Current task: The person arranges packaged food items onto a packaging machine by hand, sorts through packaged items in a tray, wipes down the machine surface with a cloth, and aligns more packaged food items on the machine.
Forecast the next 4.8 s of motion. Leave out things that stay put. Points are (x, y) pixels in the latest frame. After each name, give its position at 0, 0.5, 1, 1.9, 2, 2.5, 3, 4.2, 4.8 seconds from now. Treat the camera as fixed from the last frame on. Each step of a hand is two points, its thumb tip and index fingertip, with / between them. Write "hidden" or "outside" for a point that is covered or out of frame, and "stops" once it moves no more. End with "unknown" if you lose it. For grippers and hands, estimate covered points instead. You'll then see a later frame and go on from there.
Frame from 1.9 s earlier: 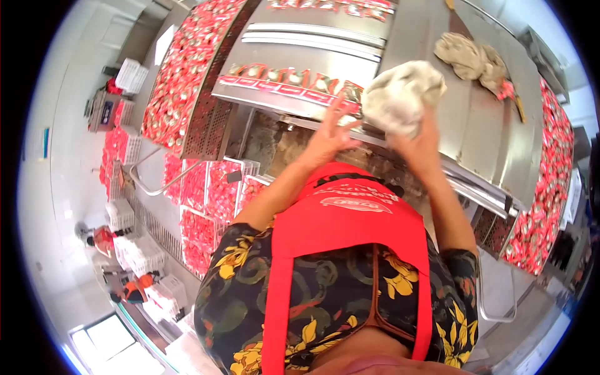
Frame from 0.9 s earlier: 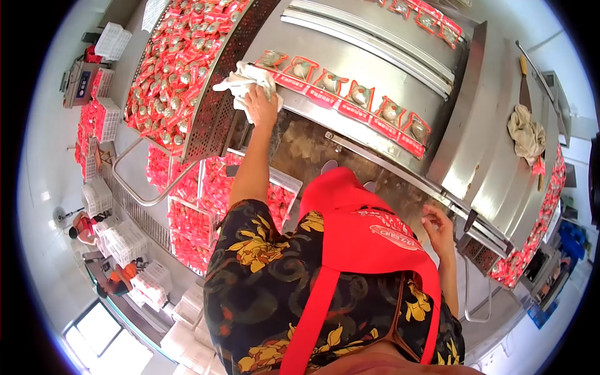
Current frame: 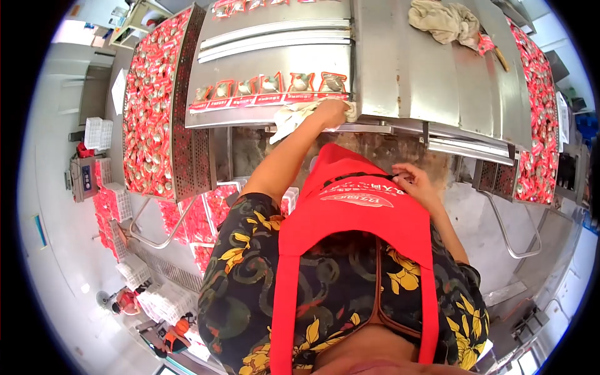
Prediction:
white cloth: (304, 116) (371, 81) outside outside outside outside outside (221, 51) (263, 54)
steel packaging machine lid: (436, 61) (436, 61) (445, 58) (413, 25) (395, 15) (287, 23) (262, 45) (279, 46) (300, 23)
left hand: (340, 117)/(344, 111) (336, 51)/(348, 48) (400, 57)/(395, 49) (214, 152)/(215, 145) (202, 141)/(202, 132) (209, 119)/(198, 106) (213, 115)/(204, 105) (251, 64)/(242, 49) (423, 95)/(409, 70)
right hand: (396, 179)/(393, 167) (430, 187)/(431, 175) (503, 167)/(509, 154) (504, 161)/(504, 153) (493, 157)/(494, 150) (308, 140)/(314, 134) (274, 142)/(281, 137) (275, 144)/(277, 136) (489, 110)/(503, 98)

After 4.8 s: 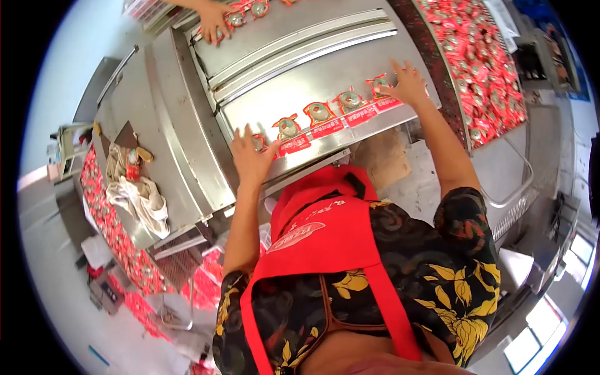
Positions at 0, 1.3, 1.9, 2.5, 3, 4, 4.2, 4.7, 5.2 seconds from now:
bunch of red sealed egg packets: (290, 133) (423, 70) (476, 73) (480, 50) (487, 61) hidden hidden hidden hidden
bunch of red sealed egg packets: (382, 92) (480, 73) (499, 83) (504, 72) hidden hidden hidden hidden hidden
red egg packet: hidden hidden hidden hidden hidden (482, 57) (463, 38) (445, 39) hidden
left hand: (273, 144)/(246, 128) (438, 48)/(426, 46) (491, 60)/(474, 57) (494, 54)/(486, 37) (493, 66)/(495, 46) (465, 68)/(466, 56) (466, 73)/(468, 63) (469, 77)/(471, 71) (467, 69)/(469, 64)
right hand: (378, 88)/(393, 60) (478, 68)/(475, 60) (501, 78)/(501, 76) (504, 78)/(510, 74) (498, 88)/(505, 82) (481, 60)/(483, 50) (463, 47)/(464, 35) (445, 44)/(442, 37) (496, 84)/(500, 81)

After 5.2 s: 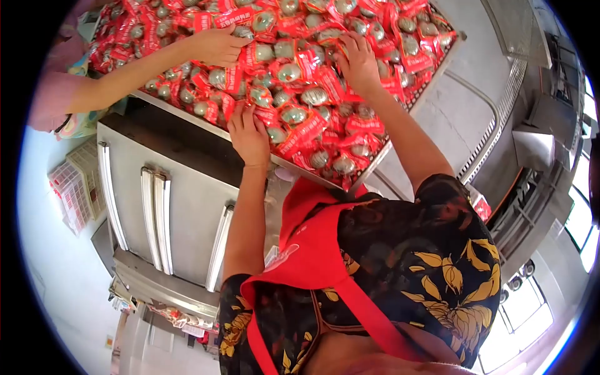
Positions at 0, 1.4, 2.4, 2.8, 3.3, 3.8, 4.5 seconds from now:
red egg packet: hidden hidden hidden (379, 69) (349, 89) (335, 175) (300, 156)
right hand: (339, 52)/(347, 37) (399, 92)/(401, 75) (400, 80)/(410, 69) (375, 74)/(382, 57) (349, 98)/(353, 77) (335, 181)/(339, 162) (302, 165)/(301, 149)

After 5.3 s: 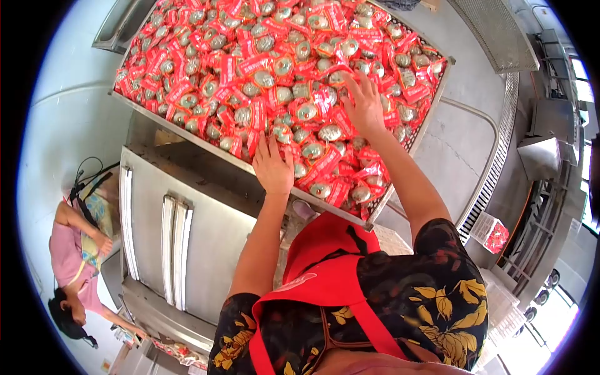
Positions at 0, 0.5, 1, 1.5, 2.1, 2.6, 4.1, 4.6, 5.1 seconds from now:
red egg packet: hidden (352, 70) (220, 112) (218, 131) (220, 125) (220, 125) hidden hidden hidden
red egg packet: hidden hidden hidden hidden (324, 55) (323, 19) hidden hidden hidden
red egg packet: hidden hidden hidden hidden hidden hidden (199, 129) (202, 132) (206, 119)
left hand: (287, 149)/(272, 135) (281, 150)/(267, 138) (279, 150)/(264, 139) (281, 152)/(267, 140) (283, 149)/(270, 136) (281, 149)/(270, 135) (291, 279)/(283, 272) (308, 306)/(304, 302) (304, 306)/(301, 302)
right hand: (346, 100)/(346, 79) (344, 84)/(339, 62) (226, 116)/(219, 100) (227, 136)/(212, 124) (320, 65)/(328, 47) (318, 27)/(323, 13) (196, 136)/(191, 119) (205, 137)/(199, 119) (207, 127)/(202, 110)

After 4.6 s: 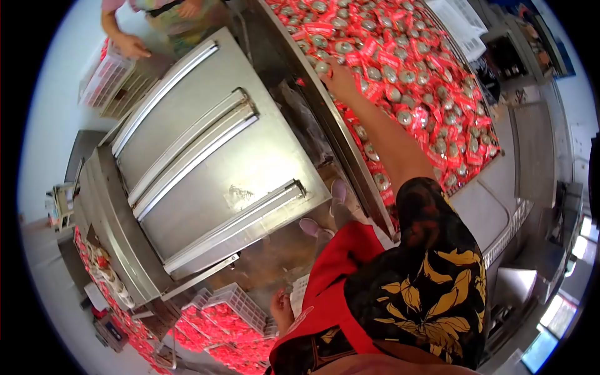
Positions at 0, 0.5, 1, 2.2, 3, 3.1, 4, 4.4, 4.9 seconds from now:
red egg packet: (322, 69) (335, 64) (437, 90) hidden hidden hidden hidden hidden hidden
bunch of red unsealed egg packets: hidden hidden hidden hidden hidden hidden hidden (352, 354) outside
left hand: (286, 295)/(283, 288) (279, 293)/(277, 287) (275, 269)/(273, 264) outside (335, 360)/(332, 364) (333, 358)/(327, 361) (378, 368)/(372, 370) (359, 358)/(365, 363) outside
right hand: (321, 75)/(328, 60) (331, 69)/(336, 56) (433, 90)/(443, 84) (280, 181)/(274, 170) (239, 305)/(236, 301) (238, 304)/(236, 301) (238, 309)/(237, 307) (243, 311)/(242, 309) (265, 358)/(263, 358)

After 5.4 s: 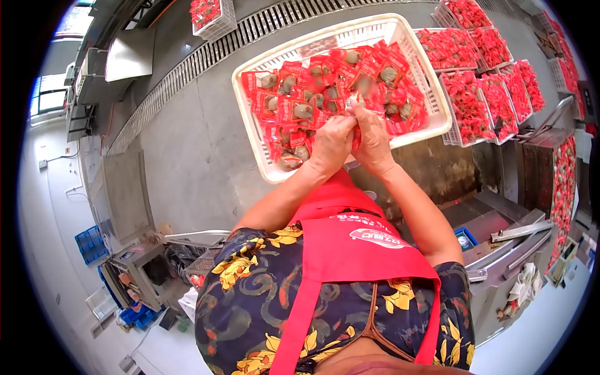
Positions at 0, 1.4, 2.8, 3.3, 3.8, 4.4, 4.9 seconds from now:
white cloth: (526, 284) (526, 284) (526, 284) (526, 284) (526, 284) (534, 285) (531, 324)
bunch of red unsealed egg packets: (356, 111) (433, 143) (420, 314) stops
red unsealed egg packet: hidden (342, 130) (442, 308) (448, 306) stops
left hand: (348, 130)/(357, 120) (331, 123)/(333, 121) (450, 314)/(449, 313) (450, 308)/(459, 307) (476, 316)/(477, 316) (530, 281)/(536, 271) (546, 316)/(550, 316)
right hand: (349, 136)/(353, 102) (447, 125)/(446, 127) (429, 321)/(431, 324) (424, 314)/(432, 321) (396, 327)/(393, 325) (395, 322)/(393, 321) (391, 327)/(390, 325)

